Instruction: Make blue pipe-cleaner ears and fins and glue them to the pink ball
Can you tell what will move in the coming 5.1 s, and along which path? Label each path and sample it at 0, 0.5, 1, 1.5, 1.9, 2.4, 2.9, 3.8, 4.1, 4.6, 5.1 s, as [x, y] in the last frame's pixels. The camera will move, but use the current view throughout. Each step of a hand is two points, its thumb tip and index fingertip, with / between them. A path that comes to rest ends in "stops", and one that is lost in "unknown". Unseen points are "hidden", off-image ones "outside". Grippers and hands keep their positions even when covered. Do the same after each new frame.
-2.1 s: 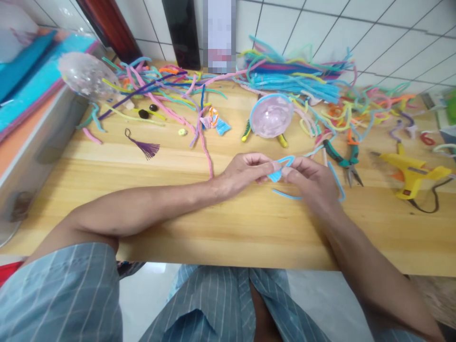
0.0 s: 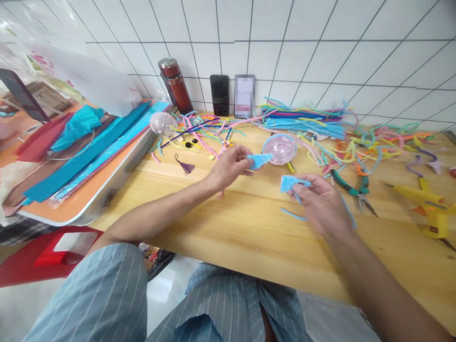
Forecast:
blue pipe-cleaner triangle with open looped tip: [290, 184] [278, 184] [293, 182] [274, 192] [277, 191] [276, 192] [279, 186] [272, 179] [270, 180] [279, 179] [279, 180]
solid woven blue pipe-cleaner triangle: [257, 161] [269, 182] [279, 186] [267, 192] [269, 192] [270, 191] [276, 189] [279, 186] [278, 186] [275, 185] [275, 186]
left hand: [254, 159]/[250, 156] [277, 187]/[271, 181] [272, 188]/[275, 181] [272, 181]/[274, 187] [281, 205]/[283, 180] [276, 205]/[282, 178] [272, 182]/[270, 182] [278, 185]/[269, 190] [277, 188]/[273, 186] [275, 197]/[275, 181] [276, 198]/[276, 176]
right hand: [289, 185]/[292, 179] [281, 184]/[285, 177] [295, 179]/[299, 177] [282, 189]/[280, 189] [282, 189]/[282, 188] [280, 190]/[282, 189] [279, 191]/[276, 185] [277, 193]/[282, 179] [280, 192]/[281, 188] stops

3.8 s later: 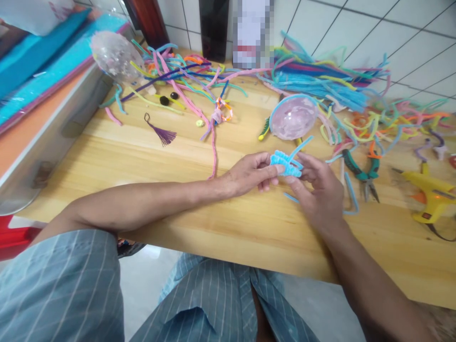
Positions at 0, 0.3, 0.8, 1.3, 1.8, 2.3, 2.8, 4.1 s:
blue pipe-cleaner triangle with open looped tip: [281, 159] [280, 159] [290, 159] [290, 160] [291, 160] [282, 165] [279, 166] [287, 170]
solid woven blue pipe-cleaner triangle: [291, 168] [290, 168] [284, 167] [283, 167] [284, 167] [298, 164] [291, 167] [279, 175]
left hand: [292, 168]/[276, 172] [292, 172]/[280, 168] [283, 181]/[284, 161] [284, 183]/[287, 155] [281, 182]/[283, 158] [282, 178]/[285, 156] [273, 177]/[283, 154] [292, 153]/[282, 180]
right hand: [285, 176]/[294, 159] [289, 175]/[291, 170] [291, 175]/[295, 167] [292, 174]/[294, 169] [291, 175]/[295, 169] [302, 168]/[307, 165] [301, 169]/[305, 178] [292, 176]/[291, 177]

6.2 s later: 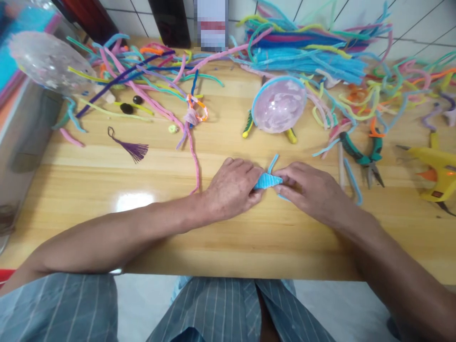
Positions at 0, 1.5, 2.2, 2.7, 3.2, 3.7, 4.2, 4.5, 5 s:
blue pipe-cleaner triangle with open looped tip: [269, 174] [269, 175] [264, 171] [258, 174] [273, 174] [272, 185] [272, 188] [271, 188] [274, 195]
solid woven blue pipe-cleaner triangle: [266, 181] [266, 182] [224, 126] [226, 130] stops
left hand: [258, 186]/[259, 178] [261, 186]/[259, 181] [252, 163]/[256, 147] [252, 175]/[255, 168] [275, 178]/[267, 161] [286, 201]/[273, 182] [284, 202]/[275, 194] [288, 204]/[274, 194] [280, 204]/[278, 201]
right hand: [279, 185]/[271, 180] [276, 183]/[270, 180] [276, 179]/[274, 182] [273, 180]/[269, 176] [289, 178]/[288, 166] [282, 182]/[280, 184] [279, 181]/[283, 184] [281, 181]/[284, 182] [280, 186]/[283, 189]

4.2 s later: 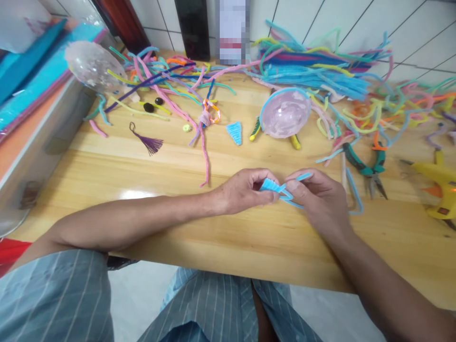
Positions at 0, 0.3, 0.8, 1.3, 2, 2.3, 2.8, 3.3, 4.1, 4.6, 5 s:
blue pipe-cleaner triangle with open looped tip: [274, 187] [274, 187] [276, 194] [278, 195] [278, 198] [282, 194] [280, 185] [273, 179] [271, 182] [269, 178] [268, 178]
left hand: [285, 201]/[277, 194] [289, 202]/[276, 194] [281, 202]/[279, 199] [287, 203]/[279, 199] [289, 210]/[277, 203] [294, 209]/[277, 194] [291, 196]/[279, 186] [286, 187]/[272, 179] [291, 191]/[272, 184] [286, 180]/[269, 179] [288, 182]/[266, 180]
right hand: [282, 181]/[285, 184] [284, 181]/[287, 183] [283, 185]/[285, 188] [282, 183]/[286, 188] [274, 189]/[282, 188] [279, 185]/[285, 178] [277, 189]/[282, 187] [277, 190]/[279, 190] [276, 188]/[283, 197] [275, 188]/[280, 193] [276, 189]/[278, 194]

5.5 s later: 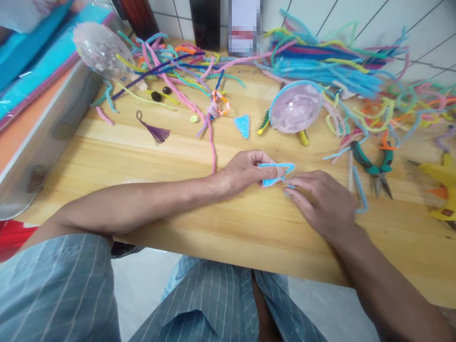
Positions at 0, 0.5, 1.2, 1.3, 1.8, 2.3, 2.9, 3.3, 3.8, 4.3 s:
left hand: [296, 175]/[273, 174] [295, 184]/[276, 184] [283, 184]/[279, 173] [283, 185]/[278, 176] [281, 189]/[278, 187] [290, 196]/[280, 180] [292, 193]/[274, 184] [287, 191]/[276, 185] [284, 192]/[273, 182] [282, 191]/[271, 188]
right hand: [287, 187]/[282, 186] [288, 185]/[289, 190] [290, 186]/[288, 186] [289, 186]/[288, 187] [277, 185]/[286, 186] [284, 180]/[294, 182] [287, 179]/[291, 176] [283, 181]/[286, 182] stops

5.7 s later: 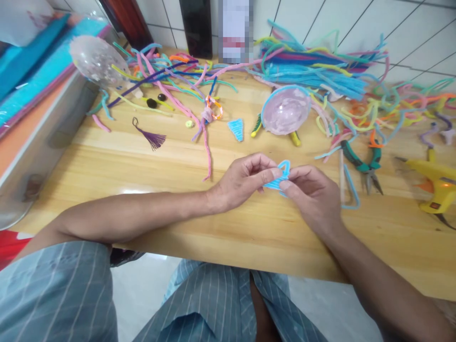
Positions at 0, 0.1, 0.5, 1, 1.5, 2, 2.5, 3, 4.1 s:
blue pipe-cleaner triangle with open looped tip: [279, 177] [281, 177] [282, 183] [279, 185] [279, 187] [288, 181] [293, 186] [291, 181] [297, 184]
left hand: [295, 177]/[275, 175] [293, 182]/[277, 179] [291, 188]/[274, 190] [285, 187]/[279, 183] [292, 192]/[272, 185] [291, 189]/[275, 183] [290, 188]/[279, 185] [291, 186]/[278, 182] [280, 191]/[287, 194]
right hand: [274, 183]/[284, 179] [276, 181]/[285, 180] [278, 182]/[284, 181] [276, 185]/[283, 183] [279, 186]/[284, 185] [274, 186]/[282, 180] [277, 187]/[285, 177] [272, 183]/[281, 183] [281, 186]/[283, 189]

